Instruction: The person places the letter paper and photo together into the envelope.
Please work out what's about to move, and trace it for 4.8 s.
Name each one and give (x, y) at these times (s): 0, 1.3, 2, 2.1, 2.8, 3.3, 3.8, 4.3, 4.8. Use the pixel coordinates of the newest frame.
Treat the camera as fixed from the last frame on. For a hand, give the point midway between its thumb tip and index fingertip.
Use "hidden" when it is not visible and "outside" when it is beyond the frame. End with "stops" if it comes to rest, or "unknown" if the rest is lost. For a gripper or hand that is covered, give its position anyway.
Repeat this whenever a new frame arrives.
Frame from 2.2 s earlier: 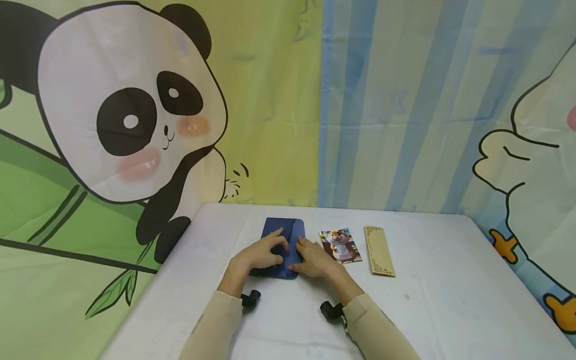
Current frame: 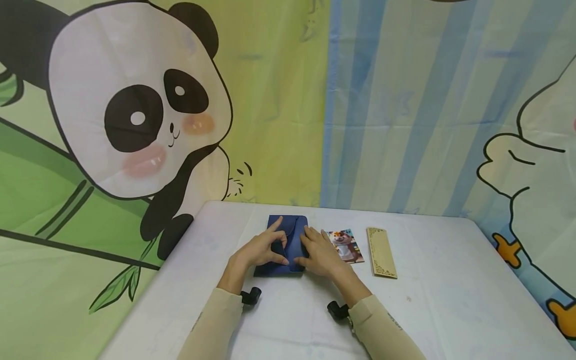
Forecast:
colorful cat photo: (344, 247) (344, 247) (344, 247) (342, 248) (340, 247) (336, 245) (333, 245) (330, 245) (329, 240)
right hand: (295, 248) (327, 238) (332, 240) (333, 241) (334, 243) (333, 245) (335, 244) (333, 242) (333, 235)

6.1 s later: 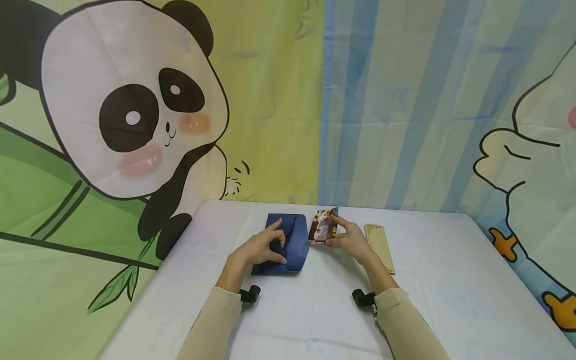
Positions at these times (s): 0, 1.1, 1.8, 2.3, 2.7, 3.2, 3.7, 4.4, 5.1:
colorful cat photo: (324, 226) (314, 228) (312, 232) (311, 233) (311, 237) (307, 238) (302, 240) (298, 242) (294, 242)
right hand: (328, 229) (319, 230) (317, 234) (316, 236) (316, 233) (313, 236) (307, 239) (305, 240) (298, 240)

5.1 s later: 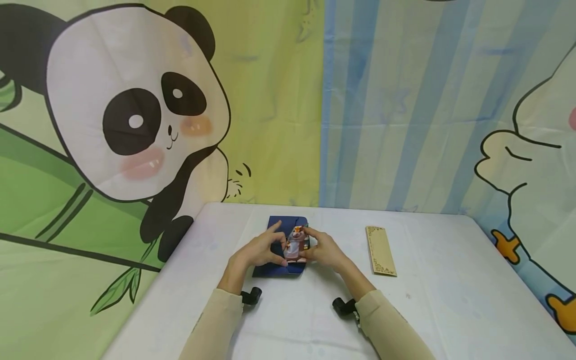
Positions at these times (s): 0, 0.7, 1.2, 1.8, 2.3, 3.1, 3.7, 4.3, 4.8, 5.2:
right hand: (300, 241) (297, 242) (296, 242) (293, 242) (289, 243) (288, 245) (288, 244) (290, 241) (285, 250) (284, 252)

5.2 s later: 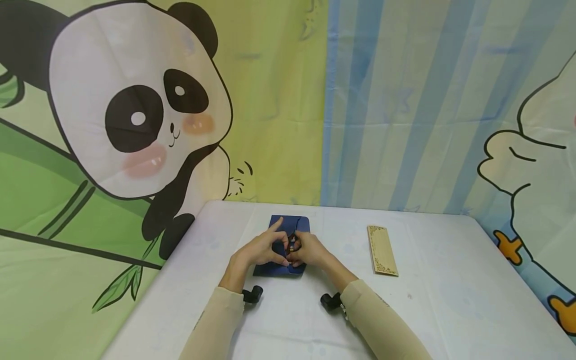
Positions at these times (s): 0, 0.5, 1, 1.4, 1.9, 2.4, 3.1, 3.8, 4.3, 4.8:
right hand: (285, 251) (288, 249) (299, 242) (304, 241) (309, 238) (322, 235) (349, 230) (364, 231) (370, 234) (371, 238)

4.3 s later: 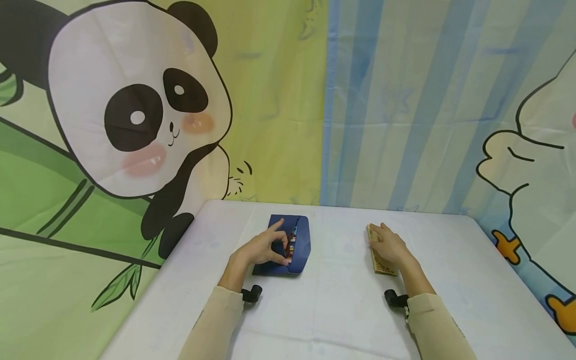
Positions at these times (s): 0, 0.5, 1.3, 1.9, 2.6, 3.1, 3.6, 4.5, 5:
folded beige letter paper: (382, 250) (380, 250) (376, 247) (371, 245) (360, 237) (359, 234) (351, 236) (339, 237) (330, 239)
right hand: (369, 234) (370, 237) (372, 237) (366, 234) (365, 231) (364, 229) (357, 229) (344, 230) (335, 232)

